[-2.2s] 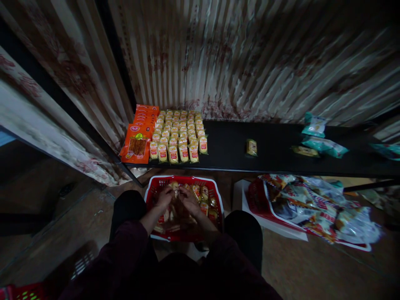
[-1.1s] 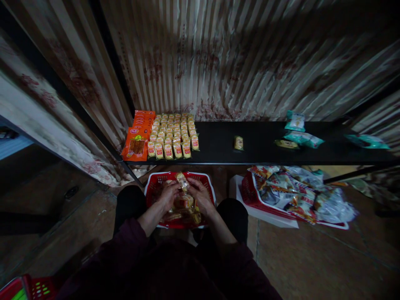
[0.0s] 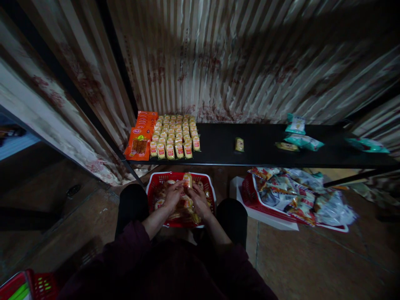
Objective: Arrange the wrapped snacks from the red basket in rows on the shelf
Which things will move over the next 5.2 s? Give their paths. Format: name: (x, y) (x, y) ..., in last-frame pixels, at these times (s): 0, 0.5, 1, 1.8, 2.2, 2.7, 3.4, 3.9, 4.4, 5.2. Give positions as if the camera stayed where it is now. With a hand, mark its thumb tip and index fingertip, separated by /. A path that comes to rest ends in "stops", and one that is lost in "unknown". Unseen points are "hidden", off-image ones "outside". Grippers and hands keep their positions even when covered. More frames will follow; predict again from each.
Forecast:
small yellow wrapped cake with red label: (188, 180) (189, 180) (193, 174) (199, 168) (203, 156) (200, 149) stops
left hand: (183, 189)/(186, 182) (186, 189)/(186, 182) (190, 184)/(190, 177) (196, 177)/(197, 171) (199, 166)/(201, 158) (200, 163)/(201, 154) (200, 163)/(202, 152) stops
right hand: (188, 188)/(187, 184) (191, 186)/(191, 183) (195, 180)/(194, 175) (201, 174)/(201, 169) (204, 160)/(204, 156) (202, 153)/(202, 150) (201, 153)/(200, 150) (204, 147)/(203, 146) (203, 145)/(200, 144) (217, 143)/(216, 140)

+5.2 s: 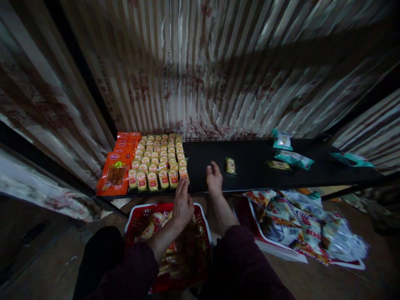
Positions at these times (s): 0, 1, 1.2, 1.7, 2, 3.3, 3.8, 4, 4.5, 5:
small yellow wrapped cake with red label: (231, 166) (213, 169) (207, 174) (201, 182) (200, 185) (199, 195) (199, 199) stops
left hand: (187, 197)/(190, 180) (200, 208)/(206, 193) (198, 206)/(203, 193) (199, 199)/(199, 191) (198, 196)/(197, 191) unknown
right hand: (204, 168)/(204, 163) (213, 182)/(210, 178) (208, 188)/(205, 184) (203, 200)/(198, 196) (206, 198)/(202, 187) (202, 204)/(202, 199) (202, 208)/(202, 202) (202, 209)/(201, 204) stops

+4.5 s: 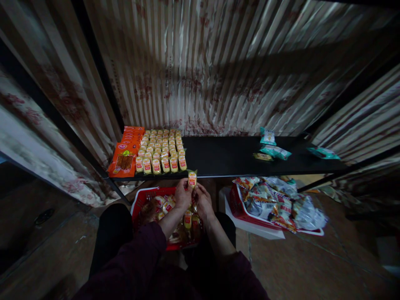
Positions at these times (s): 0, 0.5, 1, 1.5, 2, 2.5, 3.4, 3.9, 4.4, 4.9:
small yellow wrapped cake with red label: (193, 179) (194, 178) (196, 176) (199, 172) (199, 167) (200, 162) (196, 160) (197, 161) (191, 164) (186, 165)
left hand: (190, 186)/(191, 181) (192, 185)/(192, 180) (193, 183)/(195, 178) (196, 178)/(197, 174) (195, 173)/(196, 168) (198, 168)/(199, 163) (197, 168)/(200, 162) (197, 170)/(199, 164) (190, 175)/(192, 167) (185, 177)/(188, 169)
right hand: (195, 187)/(195, 184) (196, 186)/(197, 183) (199, 182)/(198, 178) (201, 178)/(200, 175) (200, 171)/(200, 169) (201, 167)/(202, 165) (197, 164)/(198, 163) (197, 167)/(198, 163) (191, 170)/(191, 168) (186, 170)/(188, 168)

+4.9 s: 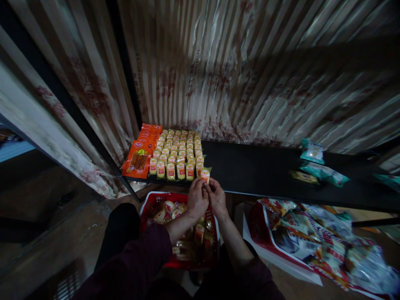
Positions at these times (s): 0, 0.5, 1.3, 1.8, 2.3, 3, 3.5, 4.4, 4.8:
small yellow wrapped cake with red label: (205, 177) (174, 175) (150, 169) (151, 168) (153, 167) (153, 166) (154, 166) (155, 161) (155, 161)
left hand: (203, 191)/(207, 182) (171, 184)/(171, 174) (151, 172)/(147, 168) (153, 170)/(148, 166) (155, 171)/(150, 164) (155, 168)/(151, 163) (156, 169)/(153, 161) (168, 172)/(157, 160) (170, 172)/(158, 160)
right hand: (205, 182)/(206, 179) (175, 181)/(177, 175) (156, 179)/(154, 171) (160, 181)/(156, 172) unknown

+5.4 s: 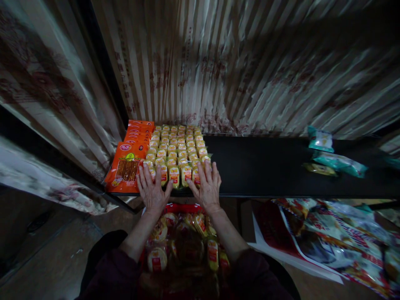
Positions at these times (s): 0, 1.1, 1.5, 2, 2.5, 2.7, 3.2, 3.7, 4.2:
left hand: (171, 181)/(158, 166) (170, 178)/(162, 164) (170, 178)/(162, 164) (166, 179)/(157, 165) (161, 179)/(151, 165) (159, 178)/(152, 164) (161, 174)/(154, 160) (160, 176)/(151, 162) (165, 192)/(170, 179)
right hand: (190, 180)/(199, 164) (185, 175)/(196, 162) (185, 174)/(197, 161) (188, 180)/(201, 165) (192, 196)/(201, 180) (192, 199)/(199, 183) (189, 205)/(191, 190) (189, 213)/(190, 198) (185, 220)/(184, 205)

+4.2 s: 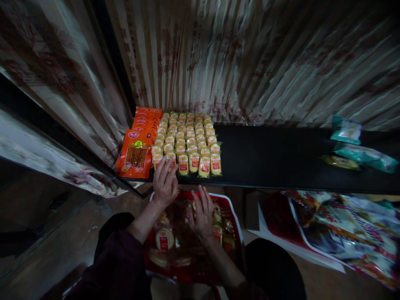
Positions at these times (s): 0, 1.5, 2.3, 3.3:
left hand: (174, 179)/(179, 167) (174, 232)/(174, 219) (185, 231)/(181, 216) (201, 230)/(197, 218)
right hand: (193, 206)/(192, 192) (213, 234)/(209, 217) (225, 229)/(216, 213) (239, 219)/(230, 211)

